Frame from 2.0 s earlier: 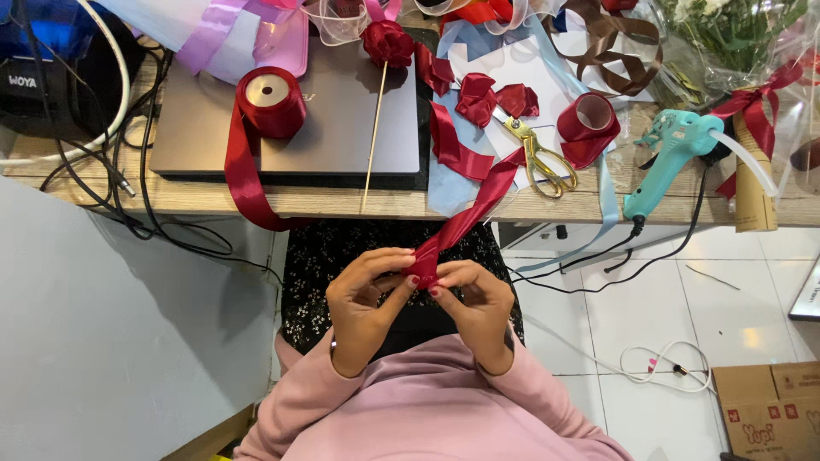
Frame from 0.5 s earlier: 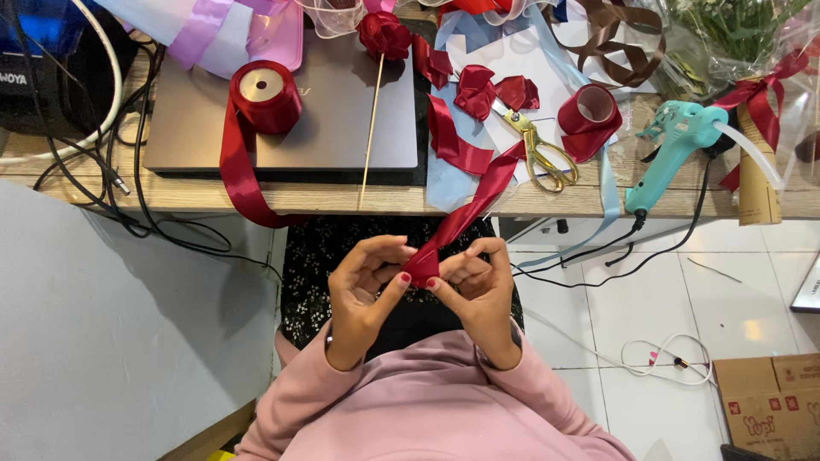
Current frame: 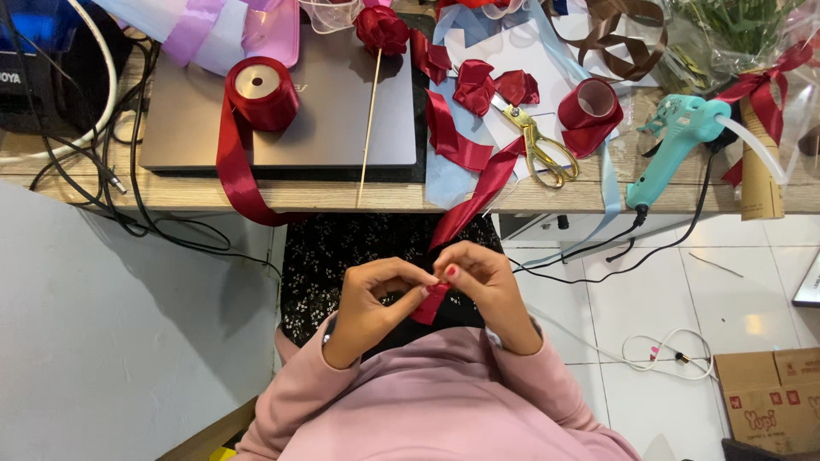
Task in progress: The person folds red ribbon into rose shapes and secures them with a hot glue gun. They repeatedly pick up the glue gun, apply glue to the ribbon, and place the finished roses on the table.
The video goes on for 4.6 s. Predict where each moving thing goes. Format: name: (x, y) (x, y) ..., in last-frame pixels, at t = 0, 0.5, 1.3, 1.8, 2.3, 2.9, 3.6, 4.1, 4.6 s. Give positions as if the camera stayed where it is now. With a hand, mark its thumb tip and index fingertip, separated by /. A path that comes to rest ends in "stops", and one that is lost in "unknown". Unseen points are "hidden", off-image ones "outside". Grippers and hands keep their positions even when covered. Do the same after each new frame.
folded red ribbon petal: (430, 302) (427, 310) (422, 304) (423, 301) (482, 170) (508, 86) stops
short red ribbon piece: (454, 138) (454, 138) (454, 138) (454, 138) (454, 138) (454, 138) (444, 128) (395, 277) (399, 284)
left hand: (430, 289)/(434, 280) (433, 290)/(436, 280) (426, 281)/(426, 262) (427, 278)/(425, 263) (385, 245)/(400, 261) (384, 244)/(400, 222) (314, 235)/(284, 205) (398, 253)/(396, 251) (398, 252)/(411, 246)
right hand: (444, 267)/(437, 265) (432, 290)/(433, 273) (430, 284)/(448, 269) (434, 280)/(449, 258) (498, 160)/(519, 136) (525, 95)/(521, 70) (455, 139)/(444, 119) (403, 266)/(410, 224) (647, 174)/(710, 164)

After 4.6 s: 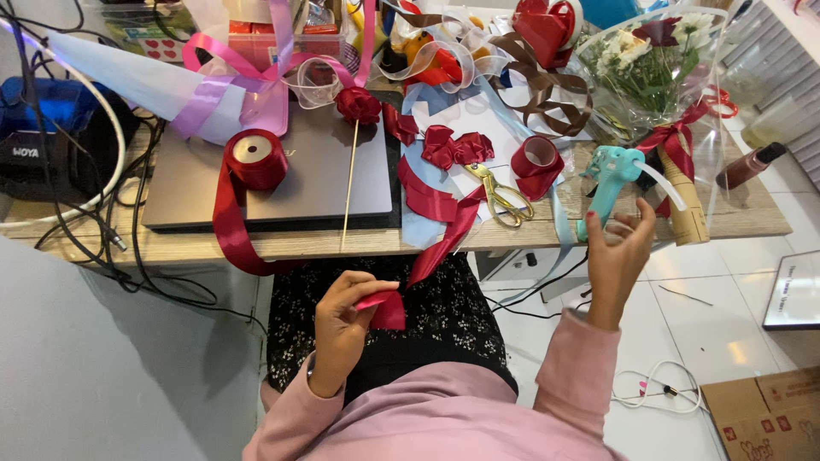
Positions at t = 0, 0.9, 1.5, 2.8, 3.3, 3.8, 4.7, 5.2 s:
turquoise hot glue gun: (611, 182) (478, 311) (461, 317) (468, 332) (640, 205) (612, 174) (601, 180) (601, 180)
short red ribbon piece: (383, 309) (387, 298) (392, 302) (378, 289) (385, 292) (382, 287) stops
left hand: (382, 290)/(393, 284) (389, 296)/(383, 307) (395, 297)/(390, 308) (376, 290)/(373, 297) (376, 291)/(374, 289) (378, 290)/(374, 293) stops
right hand: (592, 213)/(641, 202) (467, 340)/(466, 319) (451, 333)/(455, 315) (466, 351)/(471, 338) (627, 205)/(608, 214) (594, 175)/(632, 183) (400, 300)/(407, 306) (409, 309)/(403, 313)

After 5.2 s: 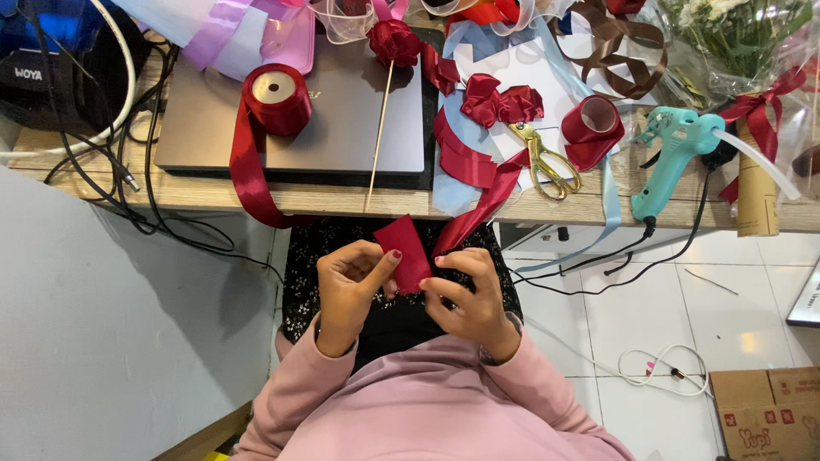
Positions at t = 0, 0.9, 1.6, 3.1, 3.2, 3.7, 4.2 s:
short red ribbon piece: (404, 254) (414, 256) (421, 260) (430, 301) stops
left hand: (400, 253)/(396, 261) (412, 261)/(412, 267) (427, 272)/(415, 235) (432, 290)/(430, 271) (435, 288)/(431, 272) (432, 286)/(430, 281) (432, 290)/(435, 288)
right hand: (430, 278)/(424, 282) (432, 267)/(448, 278) (427, 270)/(458, 252) (433, 281)/(431, 271) (435, 280)/(431, 273) (438, 274)/(436, 272) (440, 274)/(439, 272)

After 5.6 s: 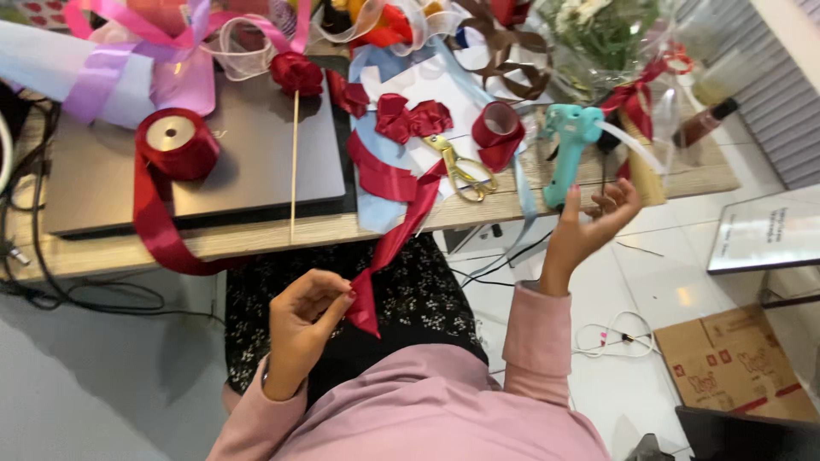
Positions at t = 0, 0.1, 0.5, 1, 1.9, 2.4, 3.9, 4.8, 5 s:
turquoise hot glue gun: (570, 143) (570, 143) (602, 153) (444, 303) (440, 306) (429, 321) (558, 153) stops
short red ribbon piece: (363, 305) (359, 305) (352, 299) (349, 303) (346, 298) (346, 296) (354, 292) (369, 299) (369, 298)
left hand: (353, 297)/(350, 290) (350, 294)/(351, 291) (351, 295)/(350, 276) (353, 302)/(349, 276) (350, 300)/(347, 276) (348, 299)/(346, 276) (356, 308)/(345, 273) (375, 315)/(362, 283) (374, 314)/(361, 283)
right hand: (570, 189)/(617, 182) (575, 172)/(613, 162) (573, 165)/(591, 165) (441, 330)/(438, 312) (438, 317)/(445, 308) (429, 334)/(434, 318) (449, 272)/(460, 277) (379, 312)/(408, 318) (382, 309)/(419, 311)

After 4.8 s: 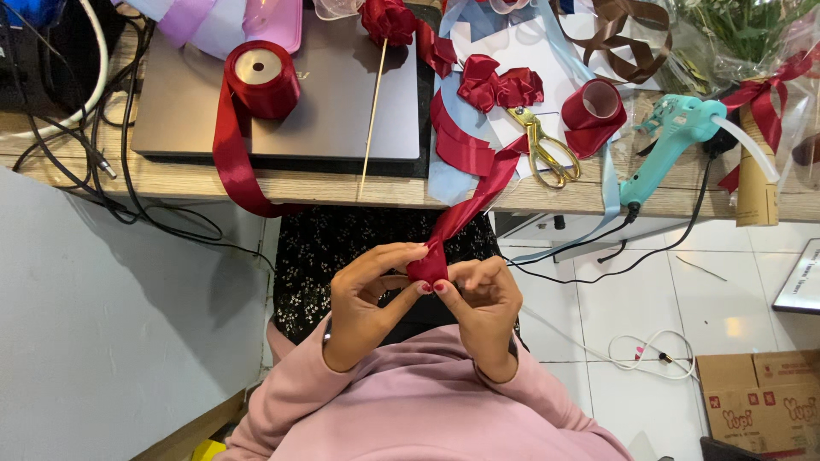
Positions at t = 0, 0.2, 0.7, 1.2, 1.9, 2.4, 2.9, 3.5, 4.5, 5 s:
short red ribbon piece: (428, 265) (429, 263) (436, 267) (427, 275) (436, 309) (438, 313) (442, 309) (445, 318) hidden (550, 63)
left hand: (433, 282)/(426, 247) (432, 281)/(425, 247) (438, 281)/(434, 253) (415, 270)/(417, 253) (433, 292)/(438, 285) (434, 296)/(435, 286) (433, 294)/(435, 281) (428, 290)/(430, 275) (374, 240)/(382, 245) (380, 240)/(385, 246)
right hand: (434, 280)/(463, 291) (439, 278)/(476, 286) (442, 274)/(480, 269) (424, 291)/(463, 261) (434, 300)/(434, 282) (435, 297)/(440, 280) (433, 299)/(442, 269) (430, 303)/(437, 256) (482, 176)/(482, 167) (528, 62)/(518, 44)

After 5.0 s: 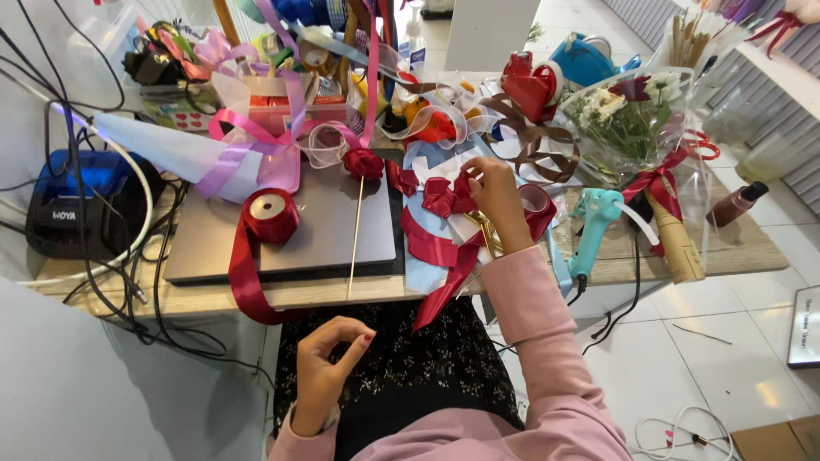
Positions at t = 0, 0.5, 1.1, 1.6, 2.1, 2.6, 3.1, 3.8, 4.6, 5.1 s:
folded red ribbon petal: (467, 200) (467, 200) (467, 200) (467, 200) (467, 200) (467, 200) (467, 200) (467, 200) (485, 191) (489, 190)
short red ribbon piece: (464, 192) (445, 195) (423, 215) stops
short red ribbon piece: (428, 243) (428, 243) (428, 243) (416, 231) (413, 219) (416, 231) (423, 237) (386, 336) stops
left hand: (369, 331)/(373, 337) (348, 327)/(356, 351) (383, 338)/(374, 344) (357, 323)/(370, 338) (380, 331)/(363, 347) (380, 326)/(379, 327) (391, 331)/(388, 332) (379, 328)/(381, 319) (381, 329)/(381, 318) (383, 333)/(380, 319)
right hand: (473, 182)/(464, 170) (468, 182)/(454, 171) (421, 288)/(415, 246) (409, 272)/(417, 236) (424, 239)/(427, 238) (426, 249)/(420, 229) (434, 230)/(440, 226) (431, 322)/(426, 318) (498, 212)/(491, 165) (473, 203)/(460, 163)

